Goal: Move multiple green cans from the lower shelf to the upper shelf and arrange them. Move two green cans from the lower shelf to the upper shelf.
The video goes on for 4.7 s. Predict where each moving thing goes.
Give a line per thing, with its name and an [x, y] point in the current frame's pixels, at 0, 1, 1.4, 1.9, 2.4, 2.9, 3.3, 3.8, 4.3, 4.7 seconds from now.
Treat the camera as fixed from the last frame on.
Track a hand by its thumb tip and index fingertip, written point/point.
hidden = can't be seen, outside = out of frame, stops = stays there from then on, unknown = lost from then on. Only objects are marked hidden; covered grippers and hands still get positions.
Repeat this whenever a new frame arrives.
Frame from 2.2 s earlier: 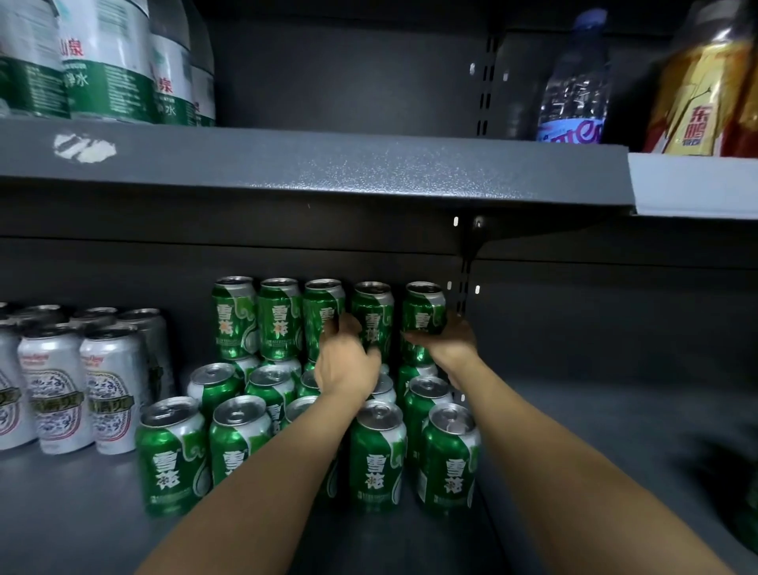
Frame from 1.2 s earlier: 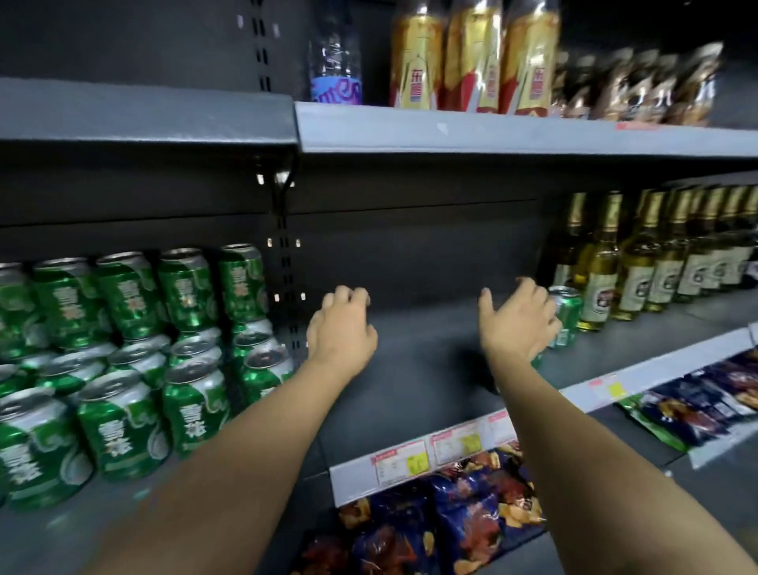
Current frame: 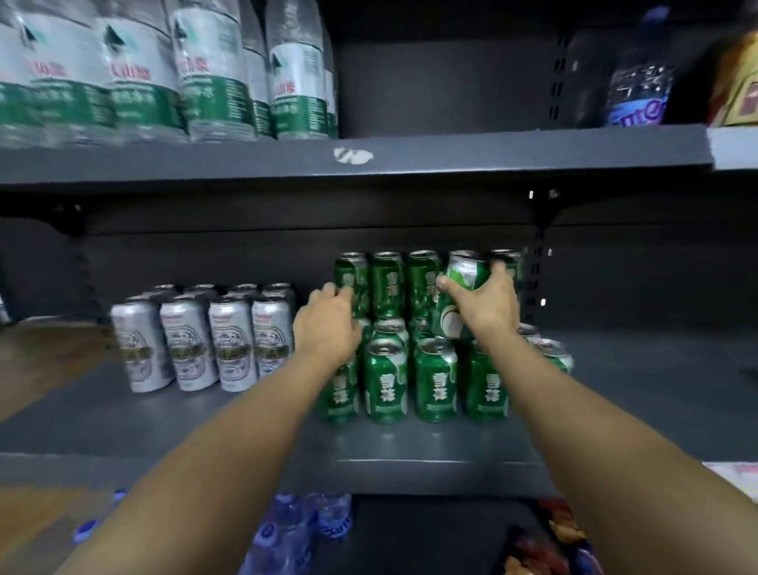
green beer can: [461, 294] [343, 291] stops
green beer can: hidden hidden hidden hidden outside outside outside outside outside [622, 331]
left hand: [357, 315]/[349, 293] [354, 321]/[336, 302] [357, 320]/[329, 297] [336, 312]/[317, 290] [528, 345]/[511, 321] outside outside outside outside/[742, 368] [645, 394]/[596, 333]
right hand: [440, 274]/[496, 260] [333, 284]/[358, 260] [340, 295]/[356, 271] [371, 295]/[399, 287] [622, 346]/[644, 339] outside outside outside outside [613, 352]/[634, 321]

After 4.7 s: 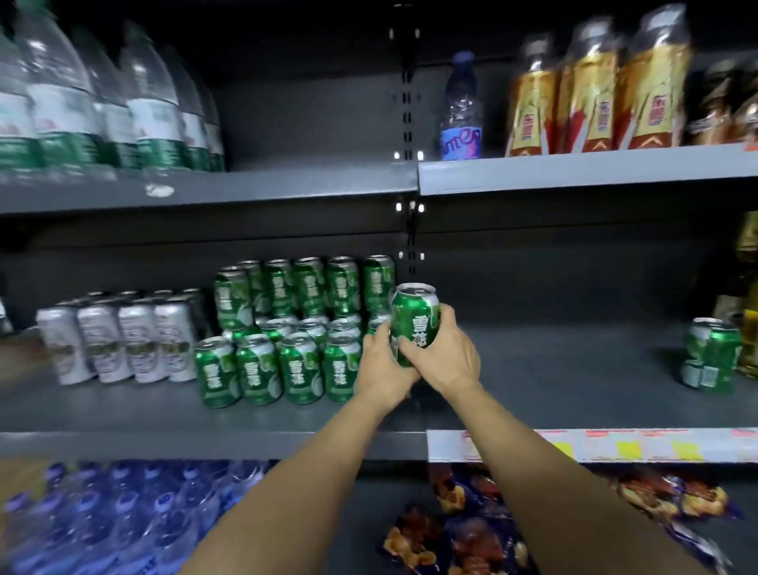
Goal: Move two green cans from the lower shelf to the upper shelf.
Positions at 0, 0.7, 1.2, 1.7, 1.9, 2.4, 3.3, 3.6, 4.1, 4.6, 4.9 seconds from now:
green beer can: [415, 321] [295, 294] [272, 295] stops
green beer can: [711, 354] [711, 354] [711, 354] [711, 354] [711, 354] [711, 354] [711, 354] [711, 354] [710, 352] [678, 345] [622, 328]
left hand: [428, 373]/[406, 324] [281, 323]/[271, 294] [253, 304]/[224, 298] [250, 306]/[220, 302] [249, 307]/[221, 305] [232, 301]/[211, 289] [636, 401]/[609, 374] [693, 389]/[651, 354] [716, 387]/[668, 348] [703, 386]/[657, 350] [630, 371]/[591, 345]
right hand: [401, 339]/[432, 313] [274, 306]/[317, 282] [254, 303]/[295, 295] [252, 305]/[286, 304] [254, 308]/[290, 297] [276, 303]/[314, 291] [716, 427]/outside outside [712, 377]/[740, 342] [659, 366]/[684, 350] [591, 347]/[618, 334]

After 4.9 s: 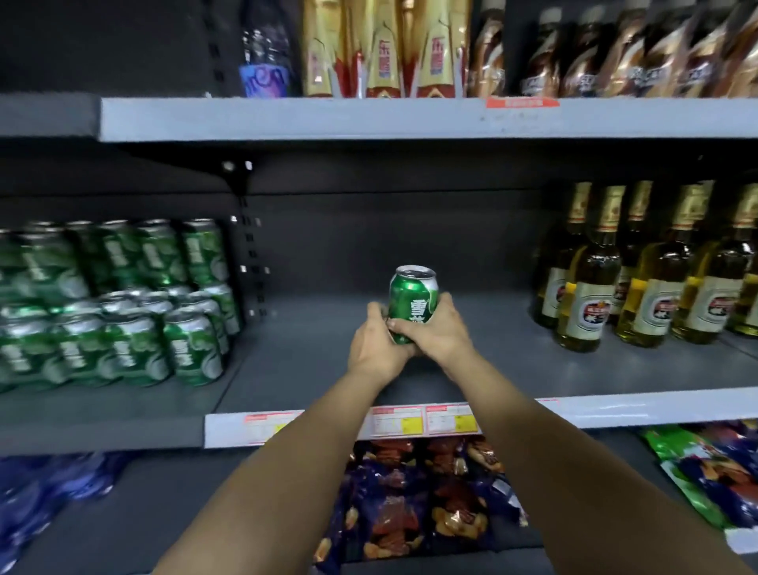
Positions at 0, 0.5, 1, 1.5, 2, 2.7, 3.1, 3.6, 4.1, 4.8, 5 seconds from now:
green beer can: [413, 302] [180, 286] [94, 258] [79, 256] [80, 259] [73, 264] stops
green beer can: [193, 346] [193, 346] [193, 346] [193, 346] [193, 346] [193, 346] [181, 336] [123, 265] [117, 264] [102, 264] [102, 264]
left hand: [418, 346]/[390, 319] [171, 329]/[169, 291] [101, 299]/[84, 259] [77, 292]/[81, 261] [73, 297]/[73, 270] [112, 289]/[121, 286] [105, 290]/[122, 298] [88, 311]/[117, 295] [98, 309]/[123, 293] [138, 331]/[130, 316] [135, 310]/[127, 303]
right hand: [382, 323]/[421, 308] [153, 307]/[202, 294] [76, 284]/[137, 254] [78, 276]/[125, 271] [79, 284]/[130, 271] [166, 295]/[222, 291] [165, 339]/[200, 326] [120, 267]/[165, 265] [117, 273]/[164, 259] [167, 289]/[174, 284] [152, 296]/[175, 299]

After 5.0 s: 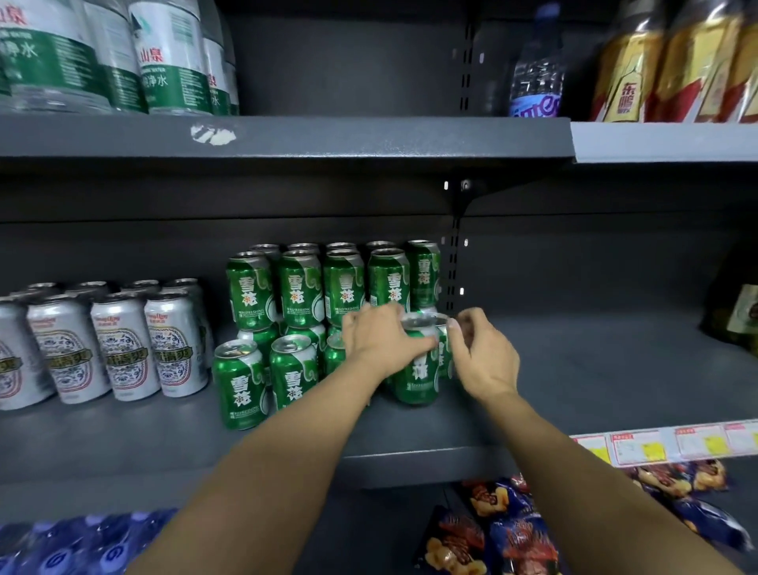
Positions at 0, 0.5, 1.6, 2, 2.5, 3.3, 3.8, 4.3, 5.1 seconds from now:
green beer can: [417, 360] [459, 290] [438, 284] stops
green beer can: [335, 353] [335, 353] [335, 353] [335, 353] [335, 353] [335, 353] [324, 364] [314, 373] [311, 375]
left hand: [438, 331]/[410, 324] [475, 270]/[436, 262] [436, 297]/[418, 301] [441, 311]/[420, 307] [441, 350]/[422, 321] [439, 352]/[420, 326] [353, 340]/[346, 313] [270, 406]/[230, 368] [261, 395]/[218, 355]
right hand: [452, 317]/[458, 320] [449, 308]/[472, 292] [418, 298]/[444, 294] [425, 295]/[447, 289] [425, 295]/[452, 285] [424, 309]/[456, 295] [399, 324]/[413, 315] [331, 378]/[369, 347] [331, 381]/[374, 352]

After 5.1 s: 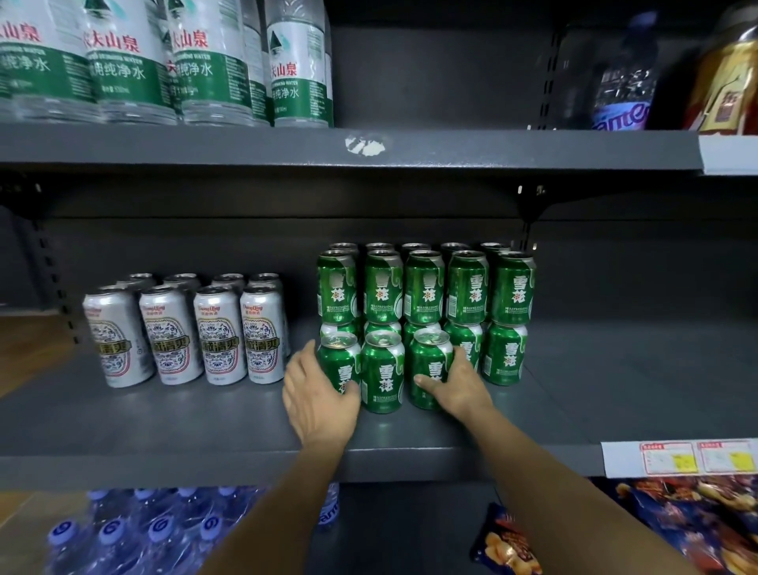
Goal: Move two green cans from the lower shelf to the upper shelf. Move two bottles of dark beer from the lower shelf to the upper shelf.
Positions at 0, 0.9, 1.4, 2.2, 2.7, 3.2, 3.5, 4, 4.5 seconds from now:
left hand: [351, 385]/[311, 346] outside outside outside outside outside outside outside outside
right hand: [414, 376]/[449, 350] outside outside outside outside outside outside outside outside

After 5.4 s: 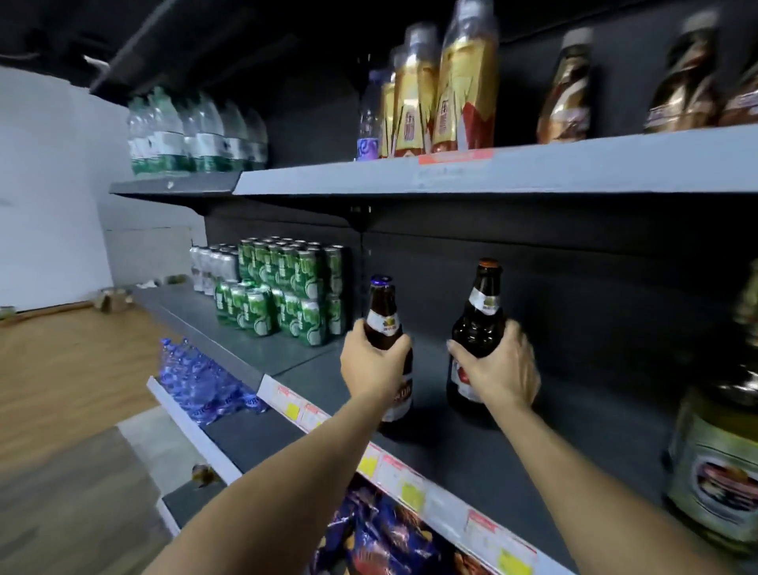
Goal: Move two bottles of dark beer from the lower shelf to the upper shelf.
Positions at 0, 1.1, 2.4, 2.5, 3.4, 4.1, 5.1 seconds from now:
dark beer bottle with blue cap: [386, 352] [370, 303] [362, 297] [363, 297] [346, 303] hidden hidden
dark beer bottle with orange cap: [480, 344] [408, 315] [396, 307] [393, 305] [386, 314] hidden hidden
left hand: [405, 335]/[388, 334] [391, 295]/[387, 288] [384, 319]/[371, 294] [384, 319]/[372, 295] [419, 374]/[416, 356] unknown
right hand: [446, 341]/[494, 328] [416, 323]/[453, 325] [397, 342]/[434, 340] [395, 340]/[432, 340] [488, 446]/[551, 462] unknown

